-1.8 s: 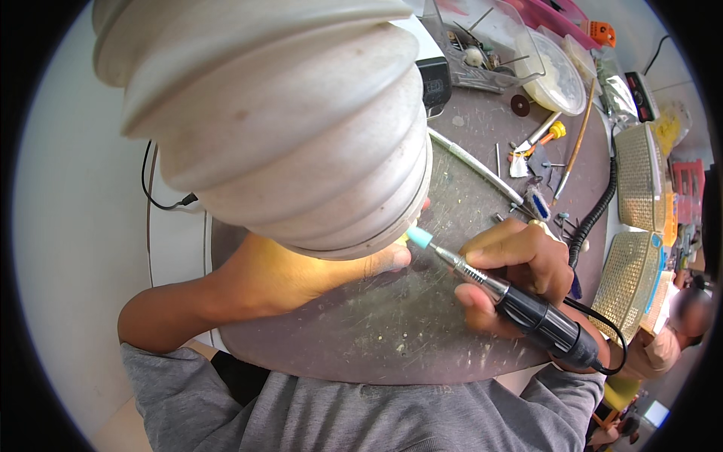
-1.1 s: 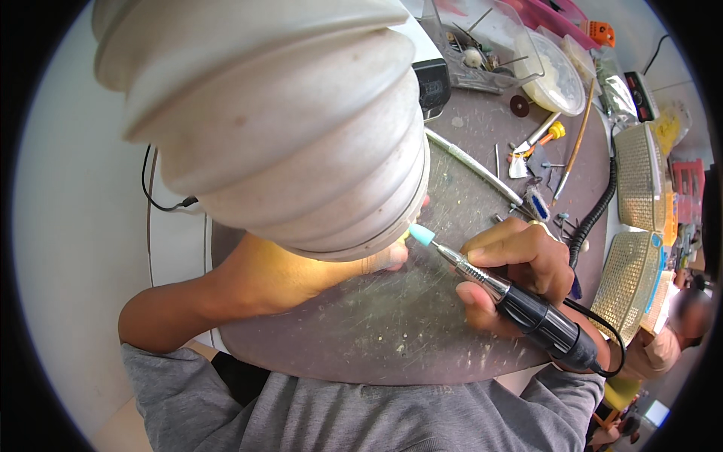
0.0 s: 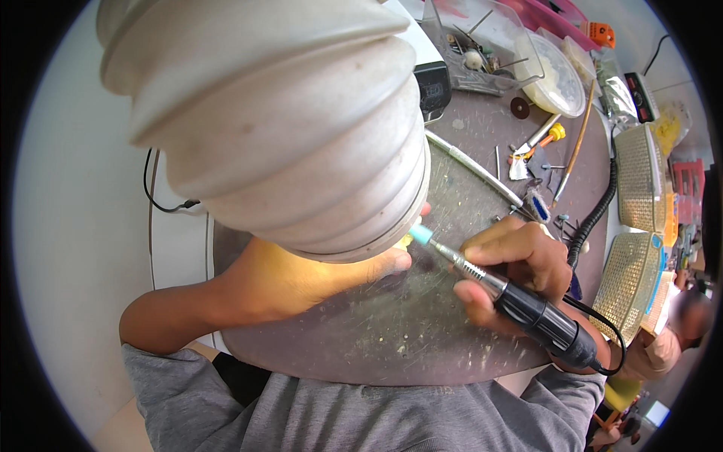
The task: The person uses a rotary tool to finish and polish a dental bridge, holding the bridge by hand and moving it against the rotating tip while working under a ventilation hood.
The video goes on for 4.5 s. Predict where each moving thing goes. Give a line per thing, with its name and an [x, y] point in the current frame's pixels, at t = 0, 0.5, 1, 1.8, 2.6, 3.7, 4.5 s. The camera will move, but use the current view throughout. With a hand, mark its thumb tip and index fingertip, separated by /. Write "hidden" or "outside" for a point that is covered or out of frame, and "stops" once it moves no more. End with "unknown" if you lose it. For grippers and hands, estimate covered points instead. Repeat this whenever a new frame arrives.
black and silver rotary handpiece with turquoise tip: [508, 297] [511, 299] [510, 301] [507, 299] [513, 297] [523, 263] [531, 264]
ivory dental bridge: [406, 240] [407, 234] [403, 239] [404, 241] [406, 235] [436, 253] [440, 261]
left hand: [401, 267]/[415, 210] [398, 262]/[409, 204] [399, 268]/[413, 209] [397, 271]/[416, 216] [399, 266]/[415, 210] [397, 259]/[406, 247] [408, 279]/[414, 263]
right hand: [452, 290]/[474, 254] [455, 289]/[476, 255] [450, 294]/[472, 258] [449, 292]/[469, 255] [461, 285]/[479, 248] [453, 262]/[464, 232] [458, 264]/[468, 231]

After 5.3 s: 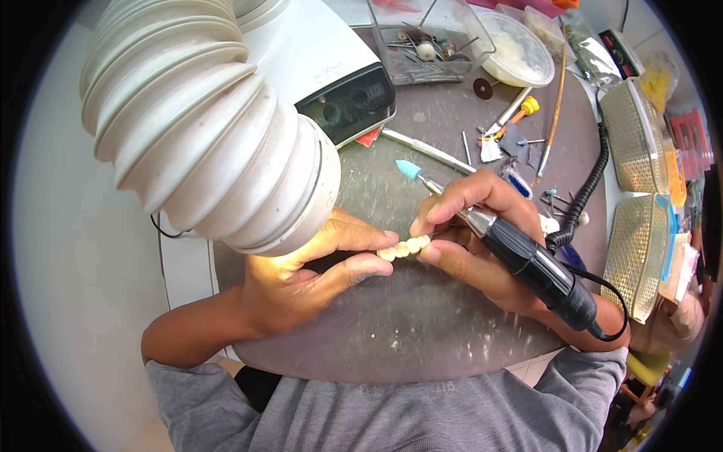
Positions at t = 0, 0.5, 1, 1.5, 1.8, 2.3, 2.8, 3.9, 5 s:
black and silver rotary handpiece with turquoise tip: [503, 238] [502, 234] [501, 234] [502, 233] [502, 233] [495, 259] [493, 265] [492, 263] [494, 292]
ivory dental bridge: [404, 247] [413, 246] [411, 248] [415, 246] [410, 245] [403, 242] [404, 245] [403, 244] [378, 249]
left hand: [384, 268]/[382, 243] [391, 273]/[393, 249] [389, 275]/[385, 255] [387, 277]/[401, 249] [390, 269]/[391, 239] [375, 253]/[378, 228] [379, 255]/[380, 235] [387, 264]/[382, 239] [368, 235]/[391, 214]
right hand: [431, 251]/[433, 215] [433, 249]/[435, 214] [432, 248]/[434, 212] [434, 246]/[437, 213] [432, 246]/[436, 211] [428, 258]/[430, 226] [423, 262]/[428, 237] [420, 263]/[427, 234] [431, 284]/[457, 248]

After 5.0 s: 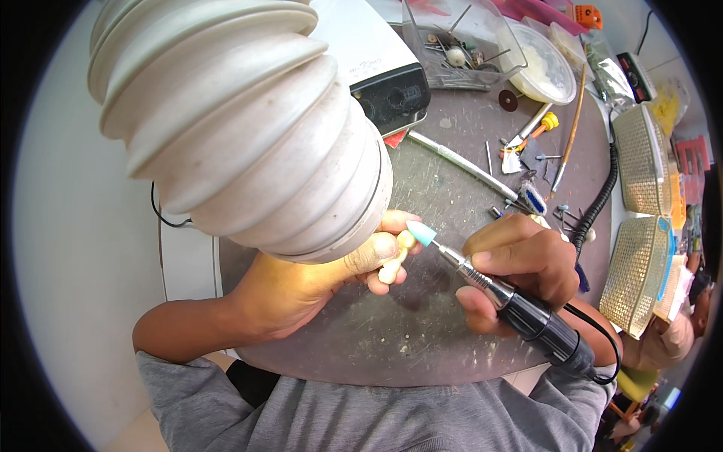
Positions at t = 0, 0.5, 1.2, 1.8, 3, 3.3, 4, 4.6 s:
ivory dental bridge: [396, 257] [394, 245] [396, 255] [396, 255] [397, 252] [397, 252] [425, 260] [428, 253]
left hand: [390, 242]/[411, 220] [387, 236]/[401, 214] [389, 251]/[404, 224] [390, 249]/[404, 222] [389, 239]/[406, 217] [387, 240]/[404, 215] [393, 253]/[402, 238] [397, 258]/[396, 245]
right hand: [448, 294]/[481, 261] [450, 298]/[476, 262] [447, 293]/[470, 260] [447, 294]/[472, 261] [447, 296]/[470, 263] [447, 298]/[469, 265] [435, 274]/[450, 260] [444, 263]/[456, 253]

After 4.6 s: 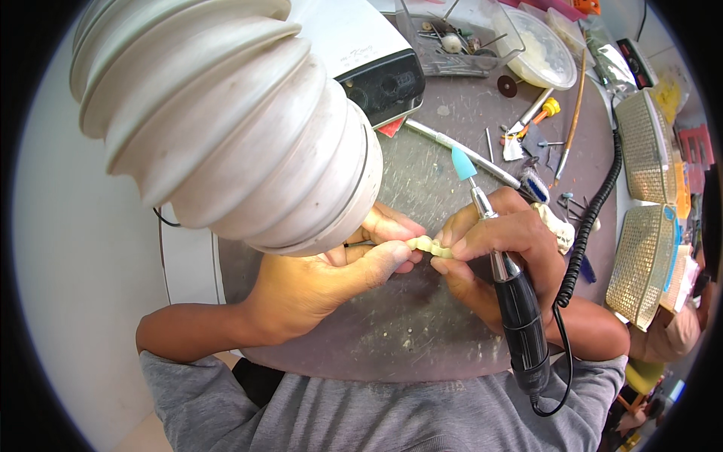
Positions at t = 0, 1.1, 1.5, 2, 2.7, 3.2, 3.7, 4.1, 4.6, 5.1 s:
black and silver rotary handpiece with turquoise tip: [511, 285] [519, 262] [520, 254] [520, 261] [523, 250] [524, 306] [510, 305] [513, 299] [515, 287] [514, 303]
ivory dental bridge: [428, 245] [429, 243] [429, 242] [423, 246] [429, 243] [412, 236] [419, 242] [417, 242] [413, 237] [406, 222]
left hand: [396, 252]/[395, 238] [392, 254]/[398, 243] [390, 253]/[396, 244] [398, 254]/[407, 230] [416, 252]/[425, 228] [406, 234]/[410, 210] [409, 237]/[413, 217] [408, 231]/[417, 214] [406, 236]/[417, 214] [394, 239]/[404, 213]
right hand: [446, 256]/[457, 245] [444, 257]/[463, 223] [445, 253]/[462, 218] [444, 258]/[455, 230] [455, 243]/[448, 223] [466, 296]/[496, 250] [449, 290]/[482, 250] [448, 285]/[478, 245] [450, 282]/[479, 241] [454, 294]/[482, 254]

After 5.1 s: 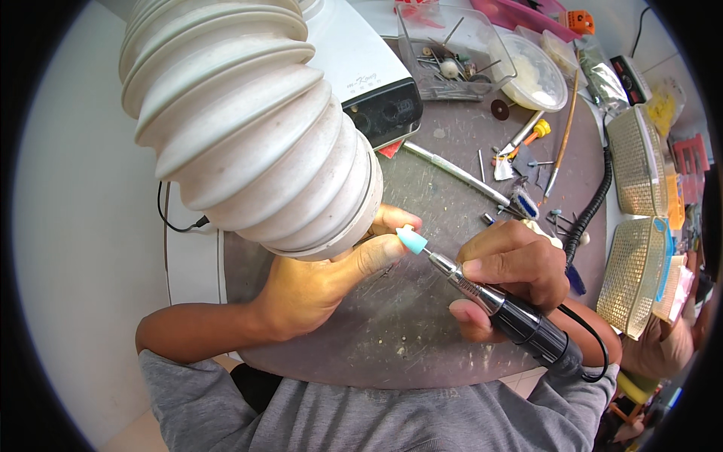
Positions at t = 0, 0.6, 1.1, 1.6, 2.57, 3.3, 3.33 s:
ivory dental bridge: [403, 235] [407, 249] [407, 252] [405, 241] [400, 246] [399, 238] [398, 238]
left hand: [392, 250]/[401, 227] [401, 252]/[407, 228] [403, 253]/[405, 228] [404, 251]/[409, 225] [394, 236]/[411, 215] [388, 231]/[409, 212] [388, 231]/[408, 212]

